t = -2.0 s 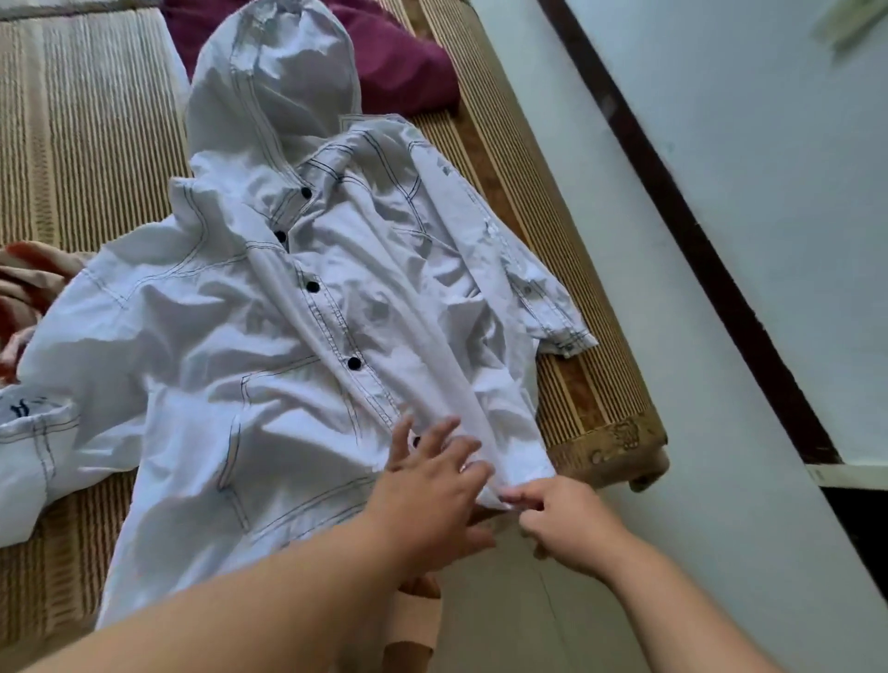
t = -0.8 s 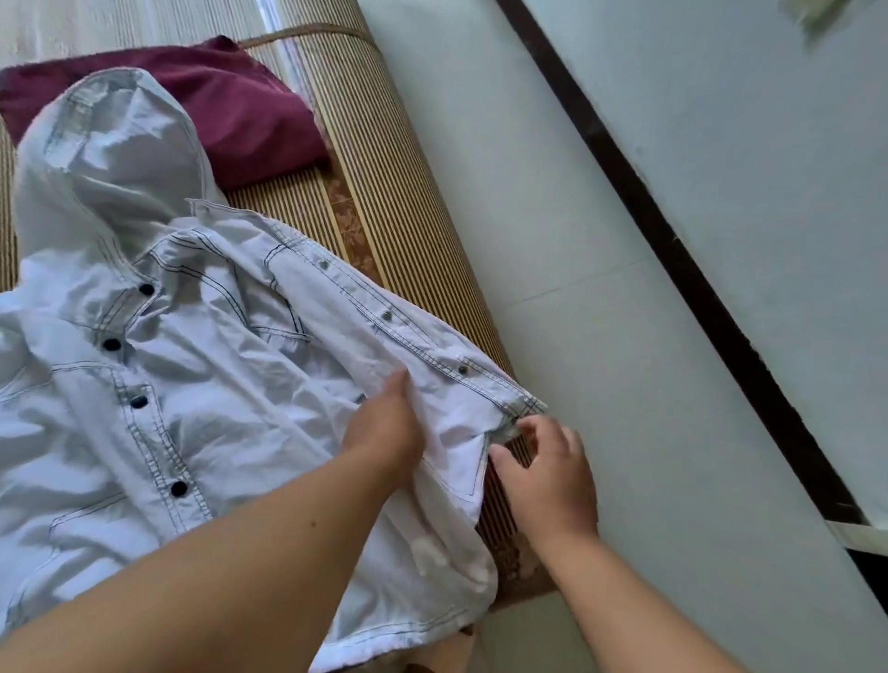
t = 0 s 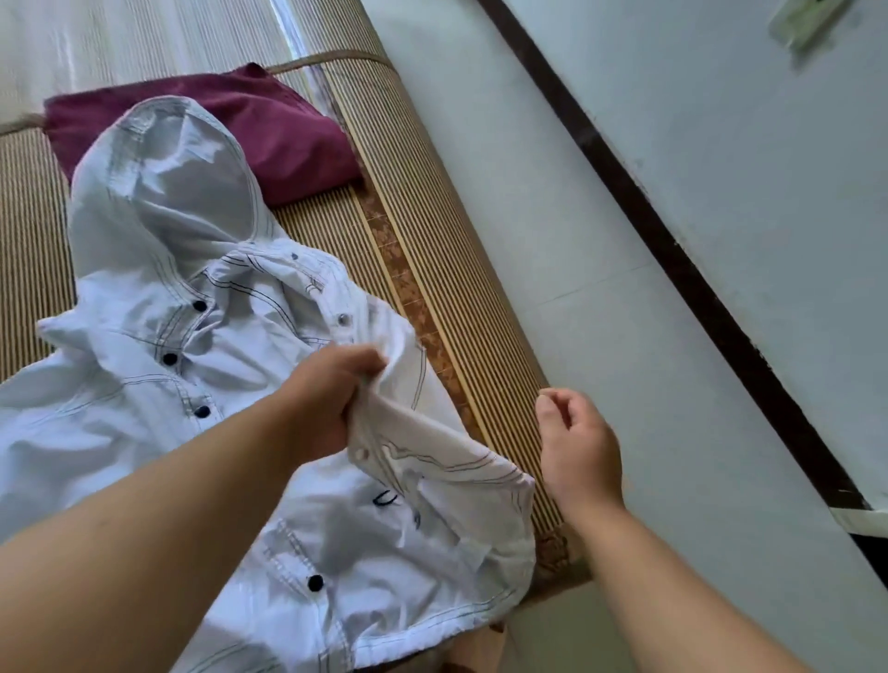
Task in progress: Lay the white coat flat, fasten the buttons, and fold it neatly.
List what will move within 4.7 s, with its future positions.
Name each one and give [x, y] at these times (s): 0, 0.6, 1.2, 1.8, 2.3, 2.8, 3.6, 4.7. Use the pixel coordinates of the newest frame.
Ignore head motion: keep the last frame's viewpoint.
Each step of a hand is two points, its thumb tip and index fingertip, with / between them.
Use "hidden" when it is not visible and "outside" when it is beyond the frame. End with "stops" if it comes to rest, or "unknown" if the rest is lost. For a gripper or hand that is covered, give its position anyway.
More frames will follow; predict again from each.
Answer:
white hooded coat: [222, 444] [214, 454] [223, 459] [220, 450] [214, 457] [141, 463] [121, 468] [202, 470]
left hand: [387, 371]/[403, 374] [301, 492]/[285, 497] [296, 580]/[299, 535] [283, 503]/[254, 488] [215, 337]/[246, 332] [305, 382]/[269, 358] [181, 433]/[216, 412] [320, 422]/[295, 392]
right hand: [538, 394]/[528, 394] [501, 397]/[506, 411] [575, 573]/[545, 526] [398, 428]/[432, 376] [405, 423]/[421, 359] [333, 467]/[304, 451] [271, 387]/[287, 421] [372, 365]/[370, 315]

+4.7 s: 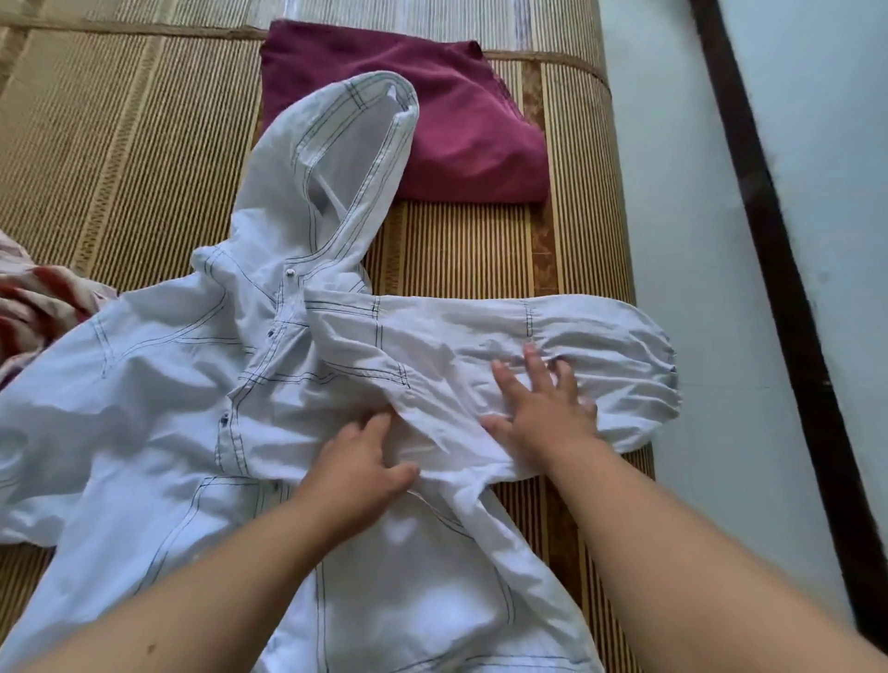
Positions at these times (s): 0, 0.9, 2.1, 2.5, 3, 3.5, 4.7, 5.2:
white hooded coat: [284, 458] [329, 453] outside [169, 391] [159, 409] [274, 430] [348, 391] [311, 377]
left hand: [415, 461]/[397, 410] [287, 452]/[299, 402] outside outside outside [201, 429]/[224, 364] [349, 270]/[348, 263] [258, 230]/[249, 182]
right hand: [482, 413]/[497, 355] [515, 411]/[521, 339] outside outside outside [273, 368]/[292, 325] [402, 275]/[396, 276] [335, 268]/[339, 257]

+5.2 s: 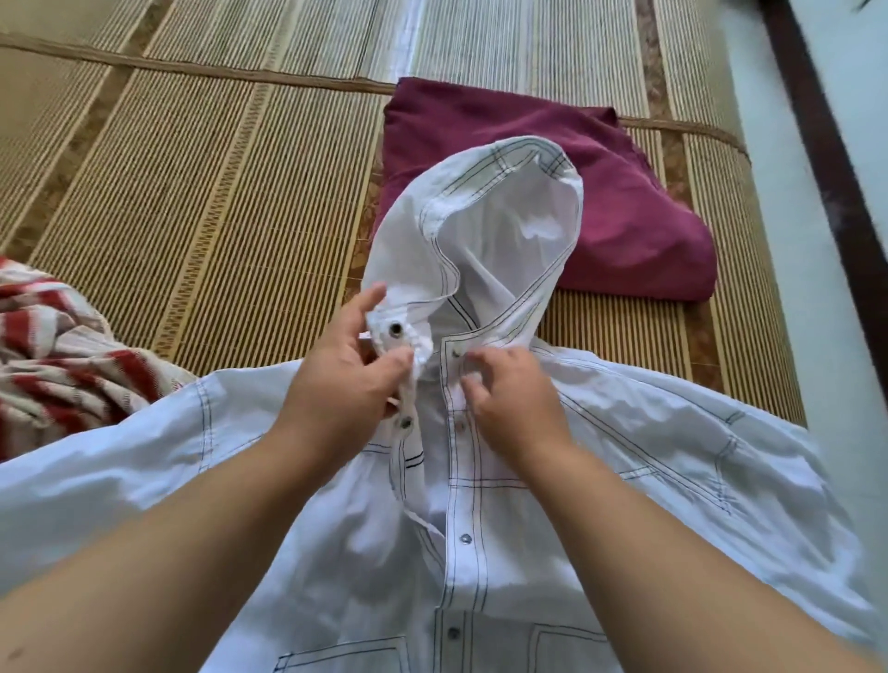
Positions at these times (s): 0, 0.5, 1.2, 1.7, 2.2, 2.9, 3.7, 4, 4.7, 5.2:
white hooded coat: [451, 534] [457, 525] [466, 517] [467, 516] [465, 515] [464, 512] [468, 520] stops
left hand: [407, 345]/[412, 292] [462, 327]/[461, 325] [495, 339]/[474, 343] [499, 324]/[478, 331] [499, 322]/[480, 332] [481, 365]/[473, 328] [467, 400]/[458, 410] [477, 397]/[483, 409] [483, 395]/[487, 395] [494, 429]/[492, 411]
right hand: [464, 372]/[463, 353] [470, 348]/[480, 354] [495, 338]/[494, 339] [477, 345]/[487, 344] [478, 348]/[494, 336] [504, 346]/[518, 301] [496, 398]/[510, 420] [493, 403]/[500, 404] [493, 402]/[515, 406] [483, 405]/[493, 397]

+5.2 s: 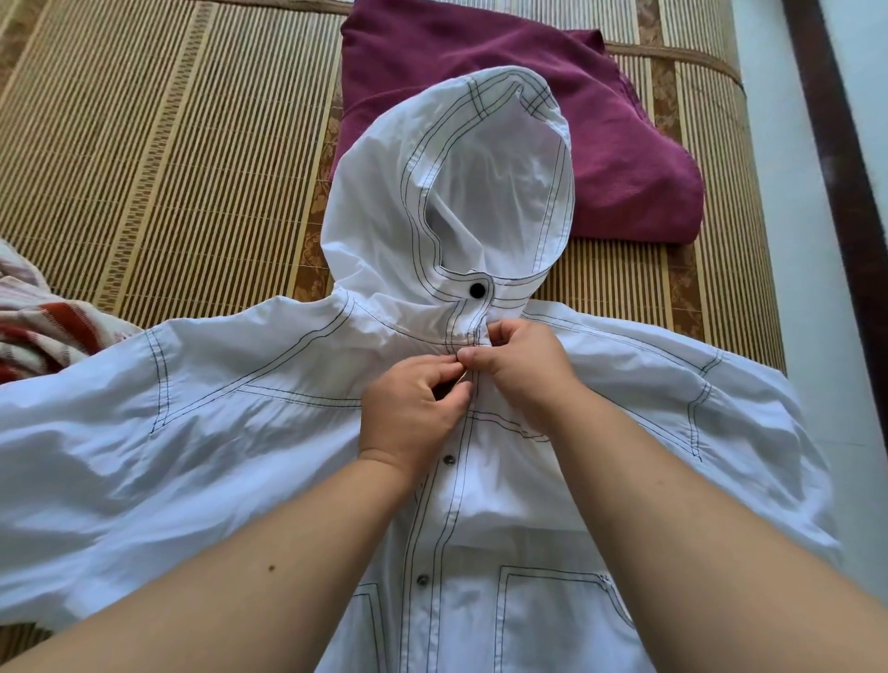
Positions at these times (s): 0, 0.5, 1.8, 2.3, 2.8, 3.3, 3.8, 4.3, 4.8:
white hooded coat: [444, 469] [441, 475] [447, 507] [447, 498] [449, 495] [428, 495] [424, 505] [428, 516] [412, 546]
left hand: [465, 379]/[464, 362] [425, 442]/[420, 414] [448, 485]/[461, 515] [447, 510]/[456, 494] [451, 509]/[454, 494] [419, 539]/[414, 522] [425, 641]/[400, 557] outside/[477, 615] outside
right hand: [454, 356]/[464, 347] [466, 389]/[484, 379] [442, 465]/[447, 482] [448, 465]/[449, 480] [442, 460]/[467, 480] [440, 577]/[460, 542] outside outside outside

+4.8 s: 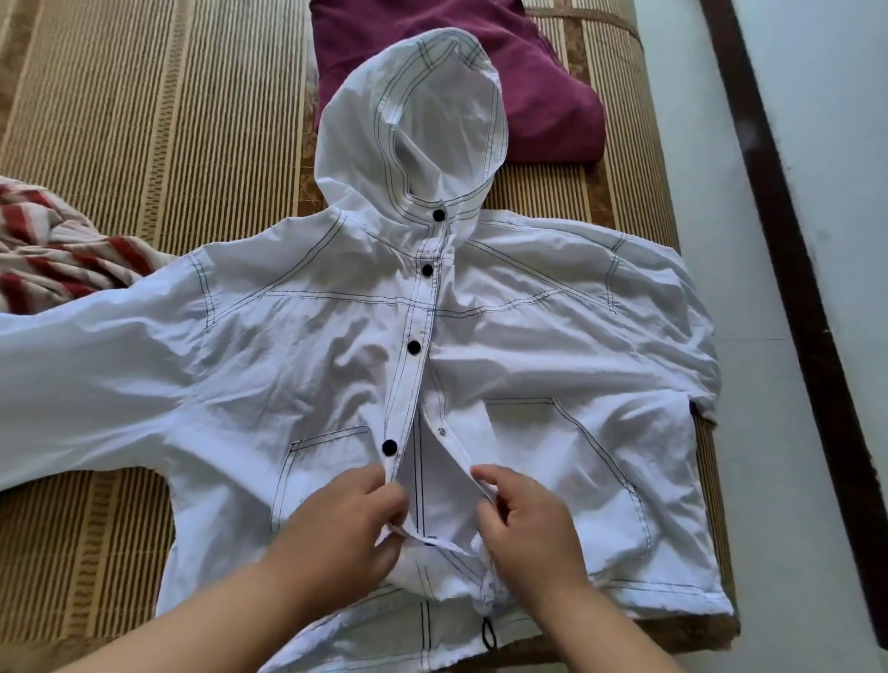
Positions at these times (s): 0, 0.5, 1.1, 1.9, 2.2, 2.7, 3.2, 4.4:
white hooded coat: [413, 372] [416, 376] [421, 371] [428, 369] [429, 369] [430, 371] [429, 374] [433, 425]
left hand: [404, 537]/[395, 527] [410, 456]/[401, 428] [428, 436]/[441, 433] [449, 429]/[455, 427] [451, 435]/[458, 447] [456, 468]/[462, 442] [461, 598]/[418, 537] outside/[463, 631]
right hand: [483, 495]/[465, 465] [431, 430]/[454, 415] [451, 430]/[455, 443] [463, 427]/[459, 431] [447, 423]/[454, 428] [449, 428]/[456, 425] [471, 580]/[475, 512] [562, 654]/[549, 608]

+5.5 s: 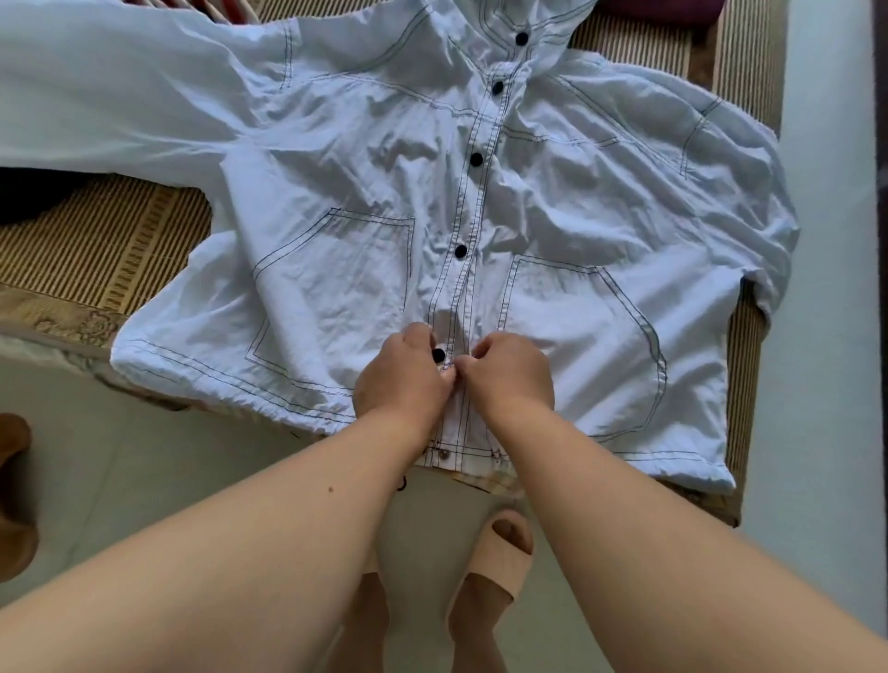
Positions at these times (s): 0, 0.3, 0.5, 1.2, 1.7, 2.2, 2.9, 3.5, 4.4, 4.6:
left hand: [451, 356]/[428, 337] [448, 348]/[444, 354] [471, 364]/[449, 348] [453, 344]/[465, 339] [468, 345]/[467, 339] [467, 357]/[479, 343] [412, 466]/[438, 435] [441, 450]/[443, 449] [446, 433]/[435, 445] [442, 434]/[432, 449]
right hand: [457, 353]/[469, 361] [472, 355]/[476, 363] [474, 355]/[474, 348] [468, 355]/[470, 353] [469, 358]/[472, 353] [465, 357]/[481, 350] [458, 444]/[467, 466] [446, 456]/[458, 450] [450, 424]/[449, 426] [438, 422]/[435, 426]

